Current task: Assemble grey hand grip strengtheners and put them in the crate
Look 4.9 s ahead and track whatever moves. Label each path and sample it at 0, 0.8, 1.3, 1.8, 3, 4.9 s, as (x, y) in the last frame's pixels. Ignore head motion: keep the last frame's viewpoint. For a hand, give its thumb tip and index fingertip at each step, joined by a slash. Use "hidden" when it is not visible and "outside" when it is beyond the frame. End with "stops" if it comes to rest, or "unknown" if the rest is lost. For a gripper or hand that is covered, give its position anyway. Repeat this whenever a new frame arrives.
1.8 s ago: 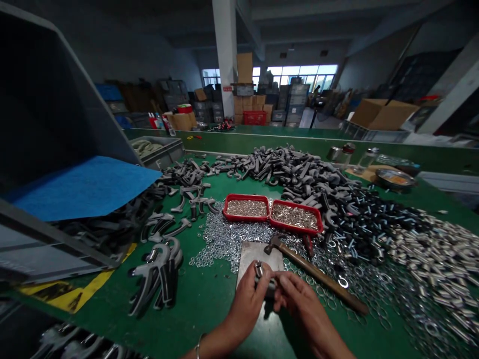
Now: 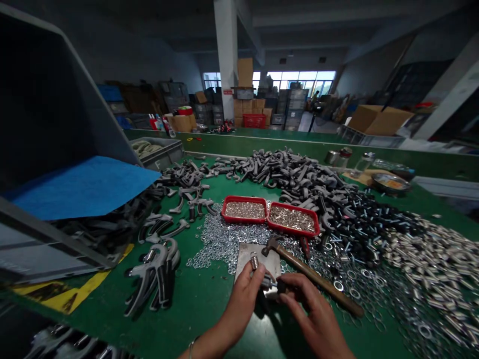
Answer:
grey grip handle with spring: (263, 277) (259, 281) (255, 285) (255, 285) (261, 293) (264, 273)
wooden-handled claw hammer: (311, 274) (311, 274) (311, 274) (311, 274) (311, 274) (323, 290)
left hand: (263, 266)/(268, 275) (260, 273)/(261, 276) (260, 282)/(259, 289) (256, 279)/(258, 285) (261, 290)/(266, 296) (264, 258)/(263, 262)
right hand: (283, 294)/(281, 285) (273, 295)/(270, 296) (265, 296)/(266, 318) (261, 304)/(264, 314) (272, 304)/(266, 331) (326, 300)/(320, 296)

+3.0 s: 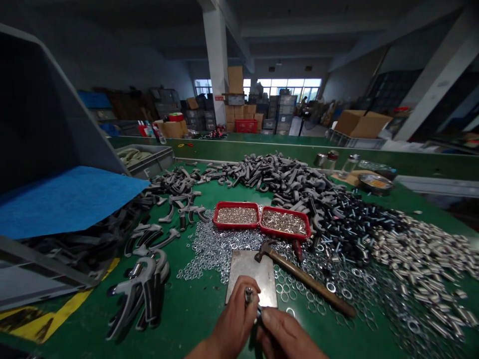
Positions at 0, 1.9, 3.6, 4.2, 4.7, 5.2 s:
grey grip handle with spring: (252, 303) (256, 282) (242, 291) (255, 281) (267, 272) (272, 312)
grey hooked grip handle: hidden hidden hidden hidden (260, 181) (242, 315)
wooden-handled claw hammer: (304, 277) (314, 295) (309, 294) stops
left hand: (252, 300)/(258, 306) (257, 265)/(256, 270) (243, 233)/(246, 222) (285, 203)/(283, 200) (256, 184)/(257, 179) (249, 282)/(251, 288)
right hand: (263, 314)/(258, 344) (317, 305)/(312, 301) (267, 285)/(261, 277) unknown

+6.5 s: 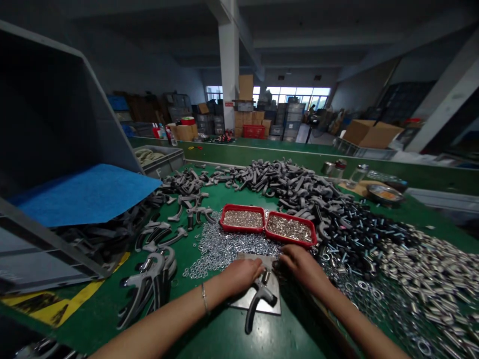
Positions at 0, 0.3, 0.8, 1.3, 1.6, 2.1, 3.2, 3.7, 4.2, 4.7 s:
grey grip handle with spring: (258, 300) (258, 300) (258, 300) (258, 300) (258, 300) (263, 291) (263, 291) (262, 292) (245, 283) (245, 282)
grey hooked grip handle: (243, 287) (244, 277) (244, 277) (254, 268) (254, 268) (257, 269) (260, 271) (257, 271) (261, 289) (260, 288)
wooden-handled claw hammer: (318, 304) (318, 304) (318, 304) (318, 304) hidden hidden (299, 276) (285, 285) (321, 297) (303, 283)
red-handled screwdriver: (304, 256) (304, 256) (304, 256) (304, 256) (304, 256) (304, 256) (304, 256) (304, 256) (304, 256) (318, 257)
left hand: (263, 271)/(260, 271) (278, 232)/(278, 234) (275, 222)/(277, 224) (257, 270)/(257, 273) (256, 271)/(254, 275) (261, 296)/(262, 279) (258, 295)/(261, 276) (256, 297)/(250, 261) (245, 276)/(245, 262) (247, 284)/(248, 269)
right hand: (282, 259)/(279, 256) (284, 229)/(286, 231) (288, 225)/(287, 225) (273, 263)/(273, 268) (270, 262)/(270, 267) (269, 265)/(269, 269) (291, 275)/(290, 278) (280, 285)/(283, 298) (306, 263)/(309, 266) (312, 259)/(317, 260)

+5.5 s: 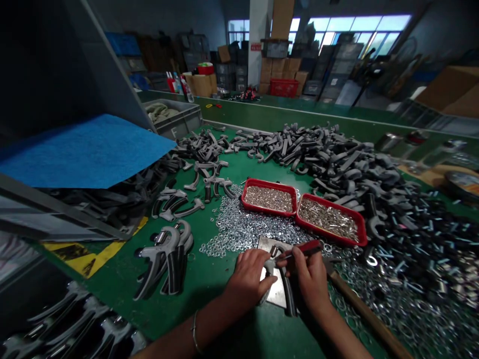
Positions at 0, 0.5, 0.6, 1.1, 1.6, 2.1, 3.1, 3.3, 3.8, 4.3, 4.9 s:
grey hooked grip handle: (287, 284) (287, 287) (288, 284) (287, 285) (289, 291) (288, 287) (286, 300) (286, 296) (288, 296) (288, 285) (288, 285)
red-handled screwdriver: (304, 249) (296, 231) (304, 229) (295, 241) (290, 234) (323, 278) hidden hidden hidden (325, 282) (325, 282)
left hand: (272, 276)/(272, 260) (272, 279)/(273, 260) (273, 279)/(273, 260) (272, 279)/(273, 259) (274, 277)/(273, 261) (274, 279)/(278, 267) (273, 277)/(270, 252) (272, 277)/(271, 252) (273, 276)/(268, 252) (272, 242)/(274, 235) (259, 194)/(262, 195)
right hand: (296, 249)/(297, 253) (292, 224)/(288, 239) (298, 227)/(295, 239) (287, 242)/(289, 245) (284, 237)/(281, 244) (321, 282)/(321, 277) (284, 262)/(277, 264) (280, 263)/(277, 263) (284, 261)/(278, 259) (314, 235)/(311, 238) (281, 203)/(282, 204)

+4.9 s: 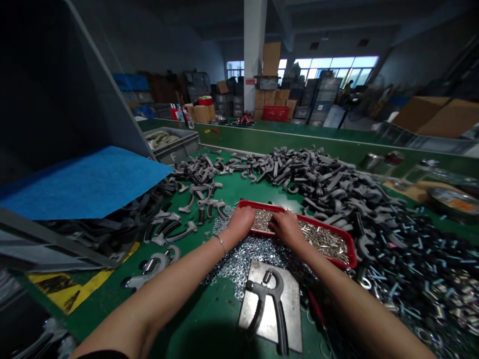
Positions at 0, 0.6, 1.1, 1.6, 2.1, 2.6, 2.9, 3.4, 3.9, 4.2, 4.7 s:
wooden-handled claw hammer: (351, 353) (351, 353) (351, 353) (351, 353) (358, 352) (369, 324) (334, 334) (310, 327) (329, 334) (328, 330) (340, 323)
left hand: (251, 215)/(253, 216) (267, 288)/(263, 290) (270, 296)/(268, 293) (253, 269)/(259, 268) (254, 225)/(254, 227) (257, 221)/(254, 214) (256, 219)/(253, 213) (258, 248)/(260, 244) (269, 265)/(271, 270) (270, 266)/(270, 272) (263, 278)/(265, 271)
right hand: (272, 224)/(273, 225) (288, 266)/(290, 270) (277, 292)/(276, 298) (273, 296)/(270, 298) (334, 322)/(326, 306) (364, 331)/(370, 326) (335, 343)/(327, 327) (308, 329)/(301, 318) (322, 332)/(313, 336) (320, 329)/(311, 338) (326, 314)/(317, 313)

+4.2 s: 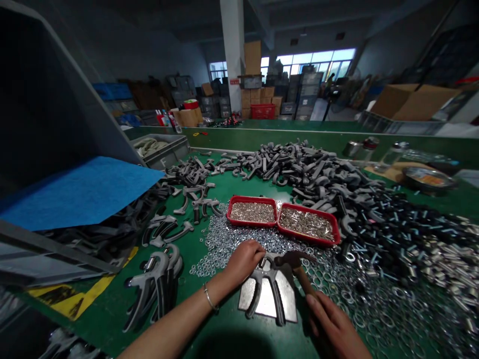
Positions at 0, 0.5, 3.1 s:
grey grip handle with spring: (257, 285) (256, 286) (165, 338)
grey hooked grip handle: (276, 292) (275, 292) (161, 327)
wooden-handled claw hammer: (308, 290) (311, 272) hidden
bunch of assembled grey hand grips: (154, 283) (154, 283) (129, 325)
left hand: (263, 252)/(264, 257) (257, 262)/(259, 256) (187, 342)/(191, 305)
right hand: (308, 296)/(303, 307) (309, 280)/(304, 283) (175, 280)/(175, 270)

